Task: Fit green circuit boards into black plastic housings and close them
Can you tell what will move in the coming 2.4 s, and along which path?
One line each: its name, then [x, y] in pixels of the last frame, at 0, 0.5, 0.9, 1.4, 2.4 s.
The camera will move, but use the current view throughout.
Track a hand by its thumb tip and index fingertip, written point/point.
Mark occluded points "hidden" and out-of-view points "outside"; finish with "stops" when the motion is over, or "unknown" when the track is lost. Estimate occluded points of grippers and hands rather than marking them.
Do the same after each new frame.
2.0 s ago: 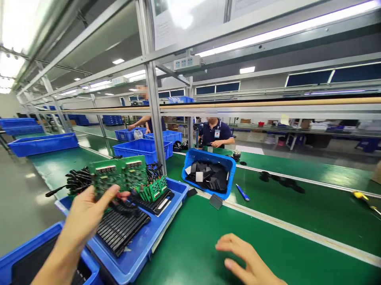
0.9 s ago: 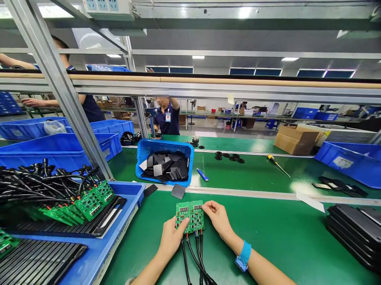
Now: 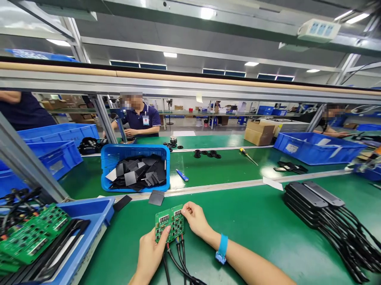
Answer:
green circuit board with cables: [163, 226] [160, 222] [160, 224] [162, 226] [156, 215]
green circuit board with cables: [177, 222] [174, 218] [173, 218] [173, 224] [170, 208]
left hand: [172, 228]/[168, 235] [164, 222]/[165, 222] [163, 221]/[166, 221] [165, 224]/[166, 228] [164, 222]/[164, 229]
right hand: [185, 210]/[186, 213] [194, 193]/[194, 195] [180, 194]/[179, 193] [164, 213]/[166, 214] [154, 232]/[153, 232]

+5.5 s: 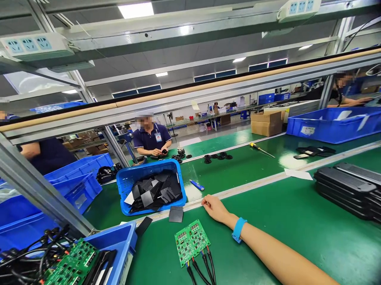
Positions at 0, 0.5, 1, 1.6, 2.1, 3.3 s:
green circuit board with cables: [199, 237] [194, 237] [195, 239] [190, 239] [198, 235] [203, 236]
right hand: [206, 206]/[203, 206] [194, 238]/[195, 221] [202, 247]/[199, 226] [198, 244]/[195, 226] [198, 251]/[192, 249] [200, 249]/[205, 260]

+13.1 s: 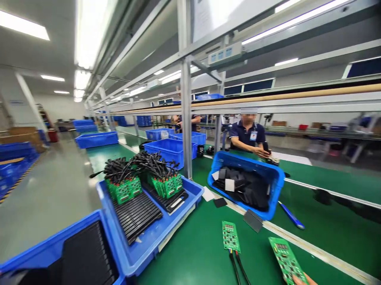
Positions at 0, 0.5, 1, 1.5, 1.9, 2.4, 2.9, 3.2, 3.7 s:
green circuit board with cables: hidden [288, 260] [291, 261] [294, 262] [291, 261] [300, 253] [296, 248] [295, 251] [290, 250]
stack of black plastic housings: [93, 257] [155, 214] [217, 208] [221, 207] [217, 209] stops
black plastic housing: hidden hidden hidden [216, 198] [214, 195] [259, 239] [265, 245] [261, 234] [273, 249]

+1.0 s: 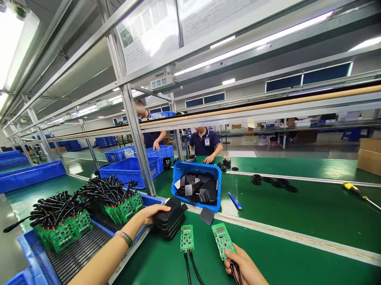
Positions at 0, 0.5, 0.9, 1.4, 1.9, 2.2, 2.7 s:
green circuit board with cables: [223, 241] [224, 241] [224, 240] [231, 231] [229, 229] [225, 232] [217, 232]
black plastic housing: hidden [171, 208] [166, 206] [205, 233] [211, 236] [206, 228] [204, 236]
left hand: [170, 210]/[170, 215] [174, 224]/[167, 201] [165, 209]/[162, 198] [197, 225]/[199, 221] [213, 245]/[203, 225] [207, 228]/[201, 215] [209, 248]/[204, 220]
right hand: [224, 248]/[223, 247] [223, 249]/[223, 247] [223, 249]/[223, 248] [231, 242]/[231, 240] [229, 242]/[230, 234] [236, 232]/[222, 241] [225, 249]/[219, 227]

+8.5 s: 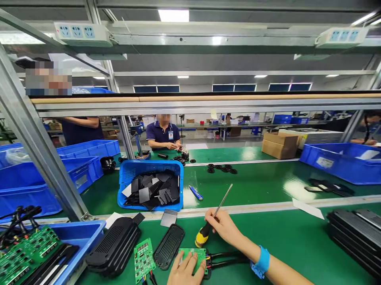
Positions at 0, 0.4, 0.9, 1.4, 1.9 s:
black plastic housing: [199, 269] [199, 273] stops
yellow and black screwdriver: [213, 217] [210, 216] [214, 229] [223, 231] [238, 227]
left hand: [200, 267]/[205, 262] [197, 274]/[202, 263] [194, 275]/[202, 268] [190, 284]/[205, 274] outside/[200, 272]
right hand: [206, 216]/[207, 223] [202, 214]/[203, 218] [206, 234]/[208, 238] [211, 240]/[214, 242] [216, 231]/[218, 230]

